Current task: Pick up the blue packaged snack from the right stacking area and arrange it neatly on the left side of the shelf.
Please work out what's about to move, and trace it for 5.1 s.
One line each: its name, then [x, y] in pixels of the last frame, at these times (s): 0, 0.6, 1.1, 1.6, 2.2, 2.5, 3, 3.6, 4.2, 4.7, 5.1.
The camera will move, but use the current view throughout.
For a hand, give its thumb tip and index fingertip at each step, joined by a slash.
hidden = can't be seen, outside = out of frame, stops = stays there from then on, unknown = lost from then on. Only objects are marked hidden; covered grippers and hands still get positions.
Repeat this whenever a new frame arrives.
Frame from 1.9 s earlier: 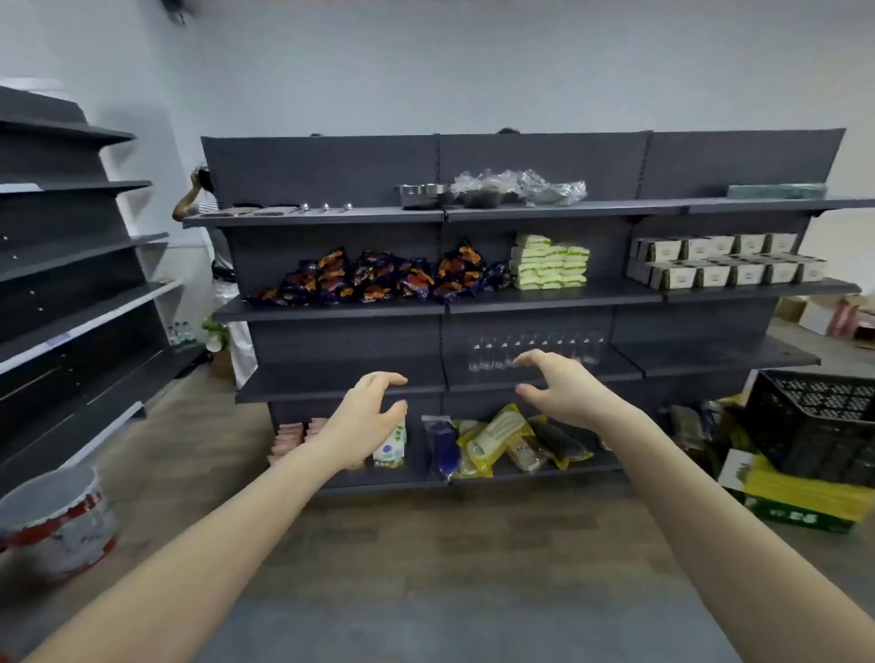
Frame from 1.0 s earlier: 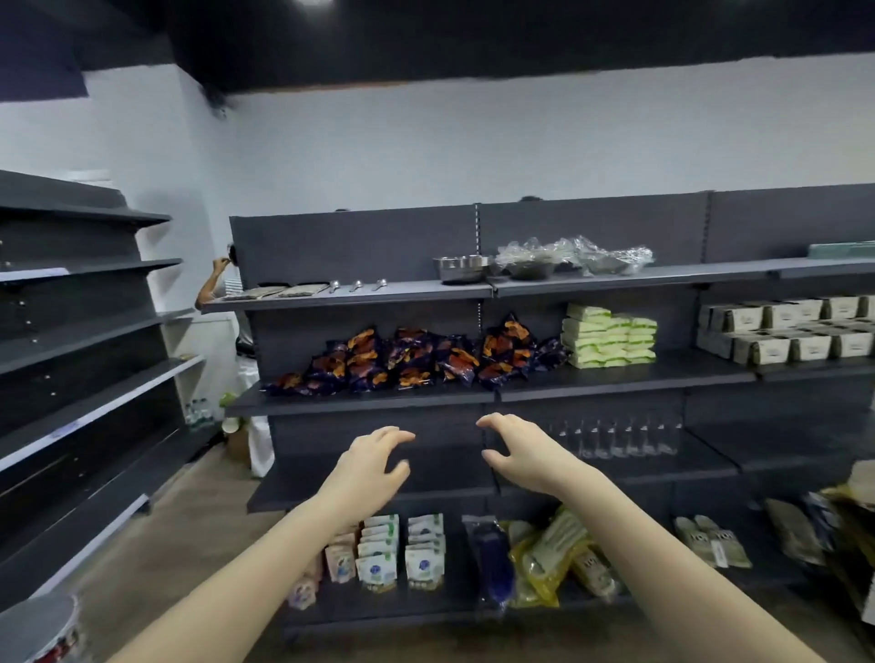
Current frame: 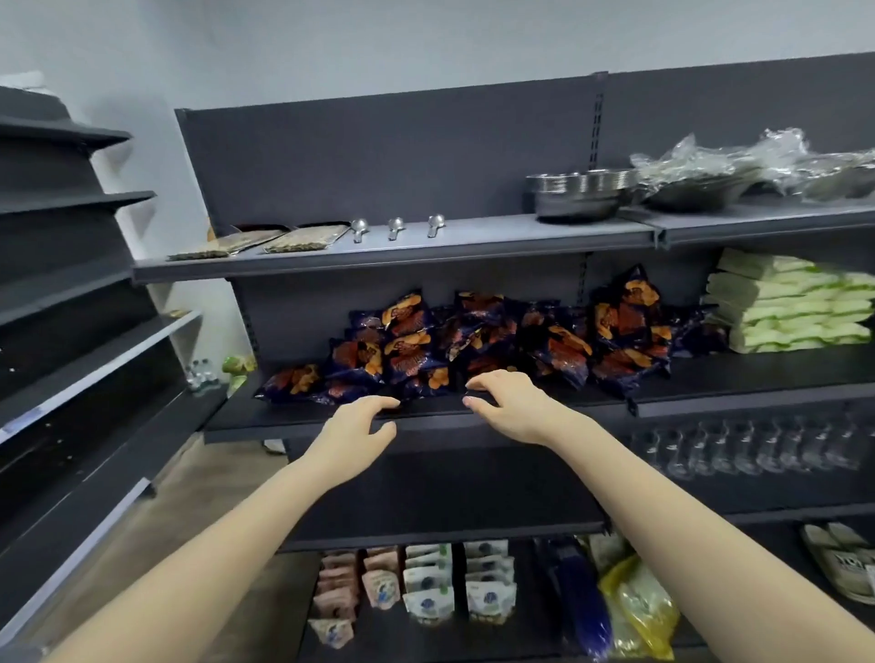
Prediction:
blue chip bag: [290, 381] [290, 381] [290, 381] [292, 379] [294, 380] [286, 381] [255, 385] [266, 367] [273, 348] [292, 349] [266, 334]
left hand: [393, 420]/[400, 396] [314, 382]/[323, 371] [266, 388]/[276, 377] [264, 383]/[263, 380] [284, 375]/[286, 376] [276, 370]/[281, 363] [253, 363]/[268, 354] [258, 377]/[254, 364] [263, 359]/[252, 351] [276, 359]/[259, 367] [273, 350]/[269, 338]
right hand: [464, 396]/[467, 384] [355, 379]/[361, 373] [286, 375]/[290, 366] [281, 401]/[287, 385] [280, 395]/[286, 384] [284, 360]/[289, 355] [260, 376]/[282, 362] [269, 364]/[280, 353] [272, 388]/[293, 383] stops

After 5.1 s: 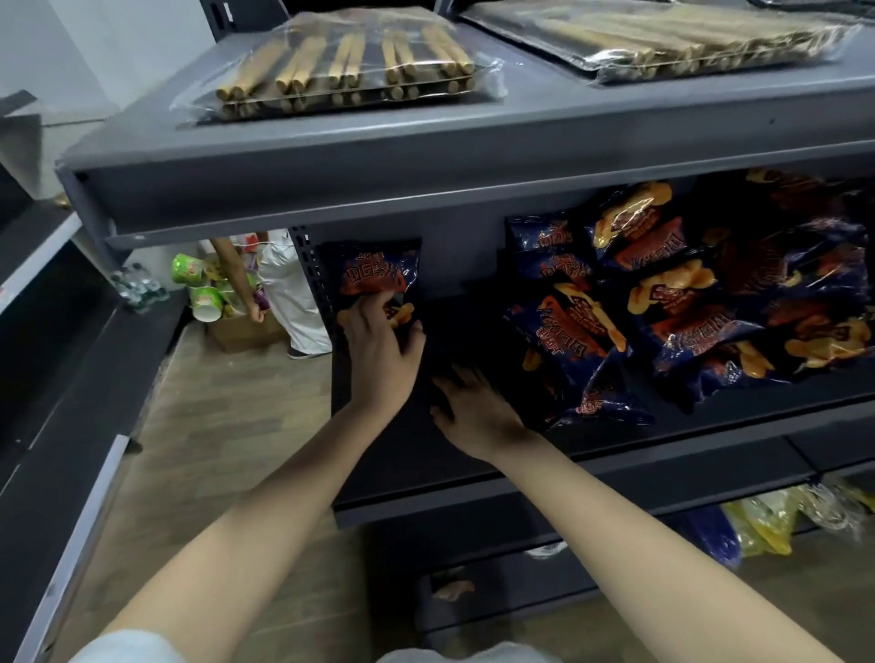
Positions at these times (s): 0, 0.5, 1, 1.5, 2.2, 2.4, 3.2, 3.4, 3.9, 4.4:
blue chip bag: [574, 328] [560, 325] [553, 296] [471, 444] [362, 362] [389, 331] [376, 324] [374, 331] [380, 309] [380, 309]
blue chip bag: [591, 399] [591, 399] [591, 399] [591, 399] [591, 399] [591, 399] [591, 399] [591, 399] [591, 399] [601, 384]
left hand: [416, 323]/[391, 295] [541, 329]/[500, 331] [557, 295]/[520, 275] [463, 412]/[450, 368] [358, 396]/[332, 383] [361, 353]/[347, 342] [358, 371]/[332, 340] [422, 405]/[410, 361] [545, 382]/[492, 361] [581, 377]/[551, 369]
right hand: [431, 401]/[431, 366] [586, 360]/[588, 319] [608, 362]/[599, 318] [493, 466]/[464, 394] [441, 387]/[449, 358] [451, 430]/[448, 393] [459, 435]/[453, 406] [455, 437]/[450, 404] [574, 361]/[561, 331] [581, 379]/[571, 340]

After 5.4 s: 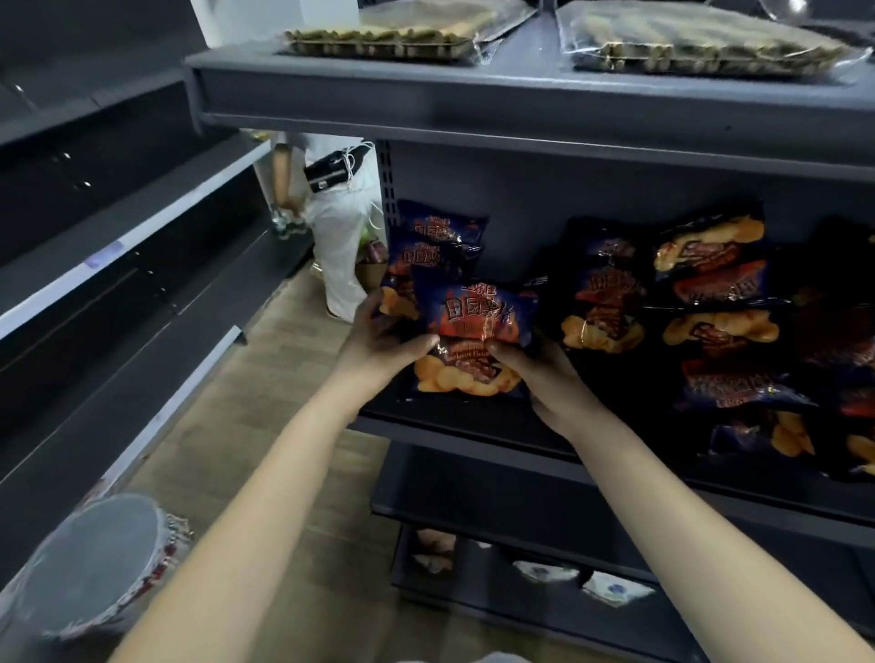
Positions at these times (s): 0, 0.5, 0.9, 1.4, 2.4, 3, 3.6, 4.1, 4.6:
blue chip bag: [469, 339] [419, 324] [411, 306] [412, 311] [416, 283] stops
blue chip bag: [604, 309] [604, 309] [604, 309] [604, 309] [590, 310] [470, 335] [403, 357] [401, 342] [399, 342]
left hand: [437, 335]/[398, 288] [394, 339]/[386, 322] [391, 325]/[385, 306] [386, 306]/[375, 271] [576, 326]/[560, 308] [445, 356]/[438, 328] [377, 362]/[365, 322] [371, 341]/[365, 305] [356, 345]/[348, 322]
right hand: [485, 345]/[489, 318] [461, 377]/[466, 352] [466, 408]/[464, 392] [459, 403]/[458, 385] [681, 392]/[674, 374] [479, 364]/[492, 322] [412, 372]/[458, 335] [412, 357]/[463, 329] [407, 365]/[464, 335]

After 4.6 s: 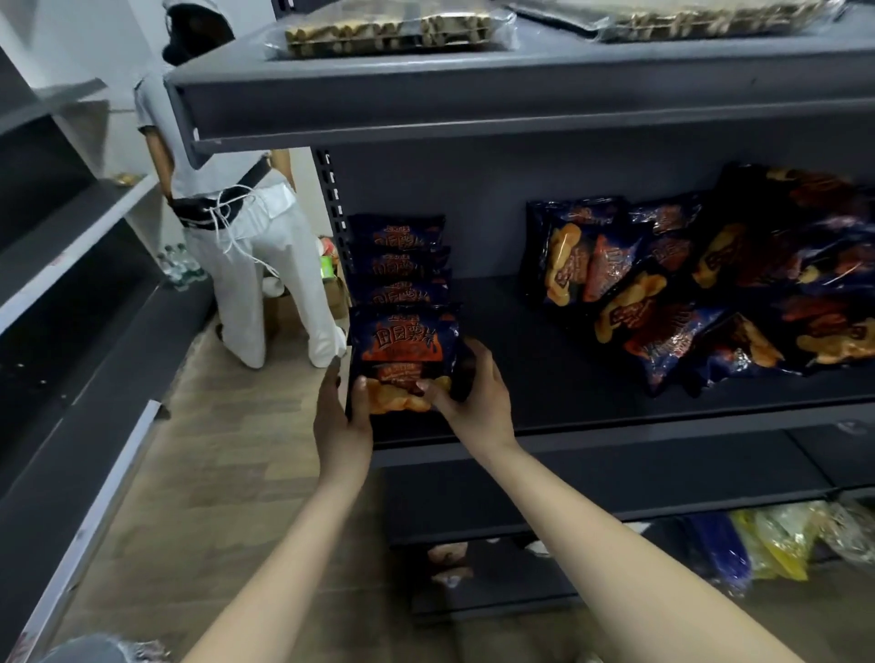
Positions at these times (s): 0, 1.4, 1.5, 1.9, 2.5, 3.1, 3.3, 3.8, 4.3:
blue chip bag: [580, 213] [590, 214] [588, 214] [558, 226] [522, 261] [502, 258] [505, 240] stops
blue chip bag: [584, 264] [584, 264] [584, 264] [585, 269] [580, 270] [581, 267] [578, 265] [577, 251] [563, 267]
left hand: [359, 376]/[338, 355] [549, 256]/[533, 254] [555, 261]/[539, 259] [511, 284]/[499, 274] [527, 310]/[517, 280] [528, 300]/[518, 294] [588, 278]/[547, 274] [563, 269]/[543, 262] [550, 305]/[539, 294]
right hand: [420, 382]/[464, 336] [617, 303]/[610, 264] [619, 303]/[611, 264] [615, 303]/[610, 262] [613, 307]/[610, 267] [613, 308]/[612, 269] [620, 300]/[614, 266] [640, 289]/[627, 261] [581, 292]/[577, 281]

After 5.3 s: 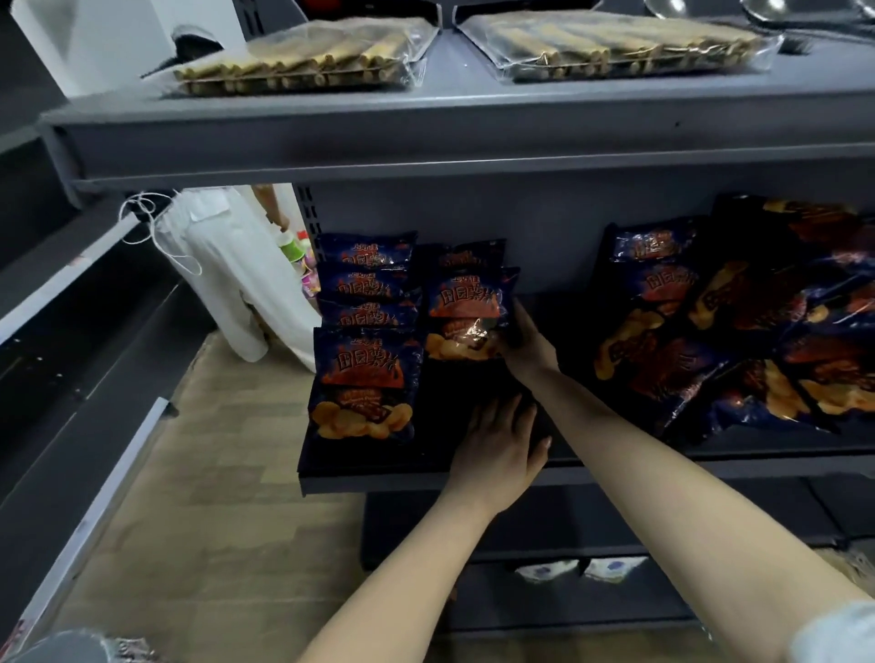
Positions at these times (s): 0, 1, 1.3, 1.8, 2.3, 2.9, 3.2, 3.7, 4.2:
blue chip bag: [468, 316] [467, 297] stops
blue chip bag: [659, 362] [641, 366] [648, 338] [574, 433] [535, 358] [539, 350] [486, 346] [475, 350] [469, 347]
left hand: [549, 434]/[529, 405] [614, 376]/[578, 371] [643, 353]/[588, 321] [566, 402]/[565, 345] [513, 335]/[463, 283] [523, 381]/[479, 330] [509, 440]/[494, 381] [515, 454]/[483, 392] [511, 430]/[475, 376]
right hand: [495, 327]/[516, 295] [680, 377]/[695, 336] [693, 364]/[702, 322] [605, 347]/[607, 305] [574, 343]/[570, 340] [550, 370]/[555, 346] [501, 363]/[510, 348] [503, 372]/[521, 346] [503, 382]/[518, 351]

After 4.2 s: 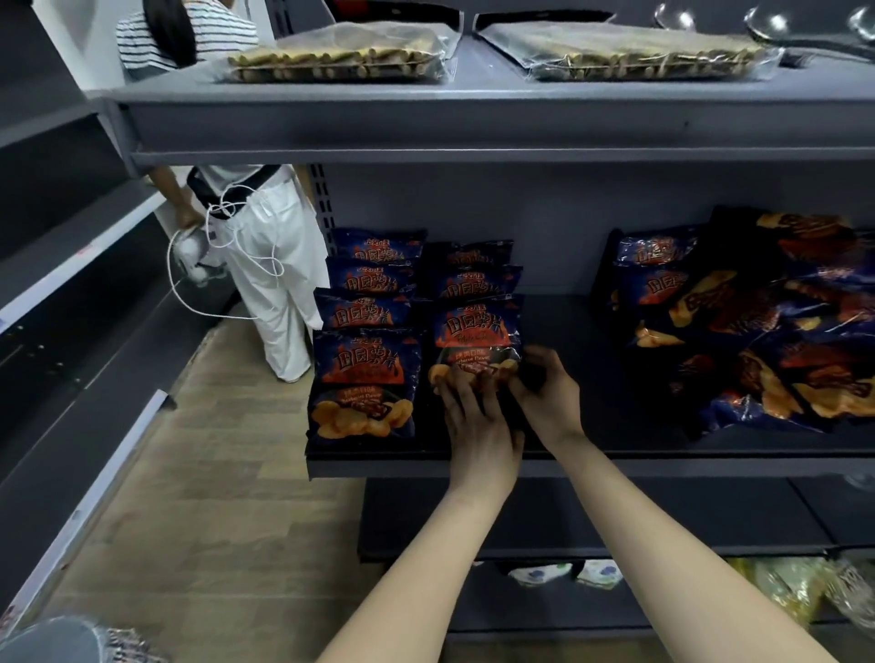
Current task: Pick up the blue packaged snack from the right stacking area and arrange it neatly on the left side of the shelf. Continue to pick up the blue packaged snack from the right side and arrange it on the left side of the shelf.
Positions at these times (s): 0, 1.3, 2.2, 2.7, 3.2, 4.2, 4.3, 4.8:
blue chip bag: [476, 340] [470, 318] stops
blue chip bag: [752, 392] [732, 384] [587, 405] [514, 362] [506, 381] [471, 376] stops
left hand: [514, 422]/[480, 369] [696, 380]/[672, 370] [568, 382]/[543, 331] [484, 343]/[459, 327] [473, 374]/[431, 333] [438, 405]/[381, 365] stops
right hand: [507, 376]/[522, 347] [773, 411]/[755, 390] [570, 346]/[548, 335] [537, 356]/[527, 335] [521, 380]/[532, 353] [457, 403]/[502, 343] [453, 404]/[499, 342] [450, 398]/[500, 333]

